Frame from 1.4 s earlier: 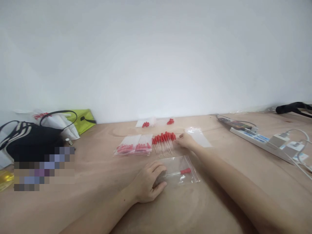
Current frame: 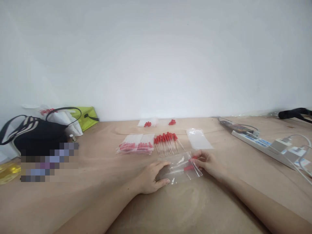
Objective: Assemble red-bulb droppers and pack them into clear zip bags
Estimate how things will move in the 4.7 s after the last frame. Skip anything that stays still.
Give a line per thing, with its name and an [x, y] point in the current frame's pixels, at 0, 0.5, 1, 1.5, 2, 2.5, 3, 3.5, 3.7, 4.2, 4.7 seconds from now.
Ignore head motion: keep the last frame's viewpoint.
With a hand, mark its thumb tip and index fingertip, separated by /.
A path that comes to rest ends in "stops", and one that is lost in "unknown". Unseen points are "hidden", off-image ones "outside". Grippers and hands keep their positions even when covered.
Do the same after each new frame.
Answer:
red-bulb dropper: [190, 161] [182, 169] [178, 168] stops
red-bulb dropper: hidden hidden [180, 143] [206, 150] [192, 157] [178, 165] [176, 162] stops
red-bulb dropper: hidden hidden hidden hidden hidden hidden [177, 142] [202, 144] [204, 149] [190, 157] [178, 165]
right hand: [192, 160]/[196, 160] [191, 167]/[190, 168] [178, 143]/[180, 139] [201, 148]/[209, 138] [199, 149]/[198, 151] [187, 161]/[188, 169] [176, 142]/[177, 138] [199, 142]/[206, 133] [202, 147]/[209, 141] [190, 156]/[192, 155] [190, 157]/[195, 158]

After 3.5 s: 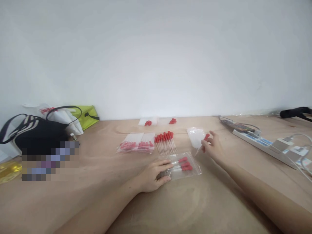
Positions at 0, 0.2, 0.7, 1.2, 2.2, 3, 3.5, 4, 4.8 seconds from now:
red-bulb dropper: [203, 143] [204, 148] [191, 156] [179, 164] stops
red-bulb dropper: hidden hidden hidden hidden [174, 141] [179, 140] [186, 137] [206, 149] [201, 152]
left hand: [169, 179]/[175, 167] [169, 179]/[175, 165] [169, 179]/[174, 165] [168, 178]/[174, 160] [168, 178]/[174, 167] stops
right hand: [200, 141]/[207, 132] [202, 146]/[210, 140] [191, 155]/[193, 154] [191, 156]/[195, 157] [182, 143]/[183, 142] [175, 141]/[178, 137] [184, 137]/[187, 131] [203, 146]/[208, 143] [201, 148]/[202, 150]

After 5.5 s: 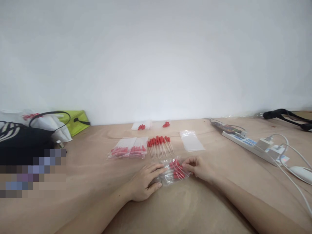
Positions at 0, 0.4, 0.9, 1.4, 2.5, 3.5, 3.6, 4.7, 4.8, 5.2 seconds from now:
clear zip bag: [172, 172] [171, 171] [175, 177] [192, 151] [180, 144] stops
clear zip bag: hidden hidden hidden hidden hidden hidden [181, 166] [160, 181] stops
stack of empty zip bags: [192, 141] [192, 141] [192, 141] [192, 141] [192, 139] [183, 158] [182, 160] [200, 143] stops
left hand: [159, 185]/[168, 170] [159, 186]/[169, 173] [160, 192]/[171, 179] [160, 186]/[165, 163] [160, 187]/[166, 169] [168, 176]/[162, 154] [169, 175]/[163, 156] [162, 200]/[169, 183] [162, 200]/[170, 184] [161, 198]/[168, 193]
right hand: [180, 165]/[184, 170] [177, 168]/[181, 169] [180, 164]/[185, 165] [199, 143]/[203, 146] [199, 135]/[198, 137] unknown

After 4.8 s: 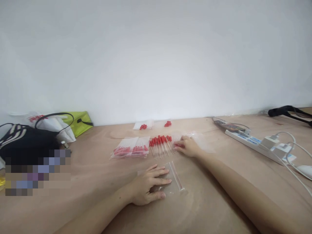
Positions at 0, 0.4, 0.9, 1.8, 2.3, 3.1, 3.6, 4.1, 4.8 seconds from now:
clear zip bag: [163, 180] [162, 180] [162, 180] [171, 178] [170, 175] [174, 174] [175, 175] [176, 174] [176, 171]
red-bulb dropper: hidden [175, 143] [178, 137] [195, 157] [185, 169] [179, 178] stops
red-bulb dropper: hidden hidden hidden hidden hidden hidden [173, 145] [181, 135] [199, 152]
left hand: [165, 199]/[172, 183] [164, 197]/[171, 193] [162, 196]/[171, 191] [171, 192]/[181, 186] [169, 191]/[180, 180] [161, 188]/[166, 174] [162, 186]/[167, 182] [163, 190]/[168, 178] [163, 186]/[169, 175]
right hand: [176, 147]/[175, 144] [175, 142]/[174, 140] [177, 137]/[177, 131] [194, 153]/[196, 147] [190, 170]/[191, 167] [185, 174]/[182, 180] [175, 143]/[174, 144] [179, 133]/[180, 128] [199, 151]/[203, 145]

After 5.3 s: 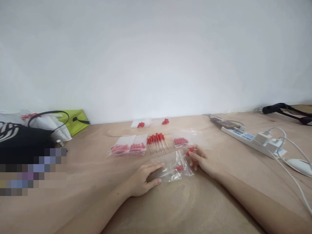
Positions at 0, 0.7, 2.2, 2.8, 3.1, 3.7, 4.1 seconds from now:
red-bulb dropper: [186, 154] hidden [172, 171] stops
red-bulb dropper: hidden hidden [180, 137] [192, 150] [185, 157] [172, 167] [172, 167]
left hand: [160, 181]/[165, 165] [160, 180]/[166, 169] [159, 182]/[166, 172] [160, 181]/[168, 171] [160, 181]/[166, 165] [161, 182]/[168, 170] [160, 182]/[168, 171]

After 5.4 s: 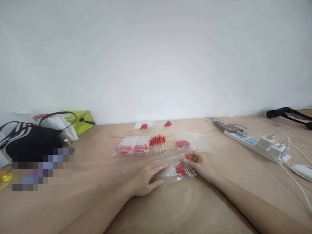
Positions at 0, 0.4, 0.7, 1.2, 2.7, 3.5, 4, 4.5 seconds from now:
clear zip bag: [175, 168] [175, 170] [175, 169] [176, 170] [174, 168] [175, 168] [176, 173] [187, 144]
red-bulb dropper: [182, 161] [174, 167] [172, 165] [172, 165] [172, 165] hidden hidden hidden
red-bulb dropper: hidden hidden hidden [165, 144] [195, 153] [176, 168] hidden hidden
left hand: [162, 182]/[168, 167] [162, 182]/[168, 168] [162, 182]/[169, 169] [162, 183]/[170, 172] [162, 182]/[169, 173] [163, 182]/[169, 167] [162, 185]/[170, 168] [161, 182]/[165, 161]
right hand: [183, 160]/[186, 159] [182, 162]/[184, 167] [181, 164]/[181, 166] [174, 147]/[174, 147] [194, 149]/[199, 146] [184, 163]/[185, 163] [183, 164]/[183, 164] [197, 140]/[195, 141]

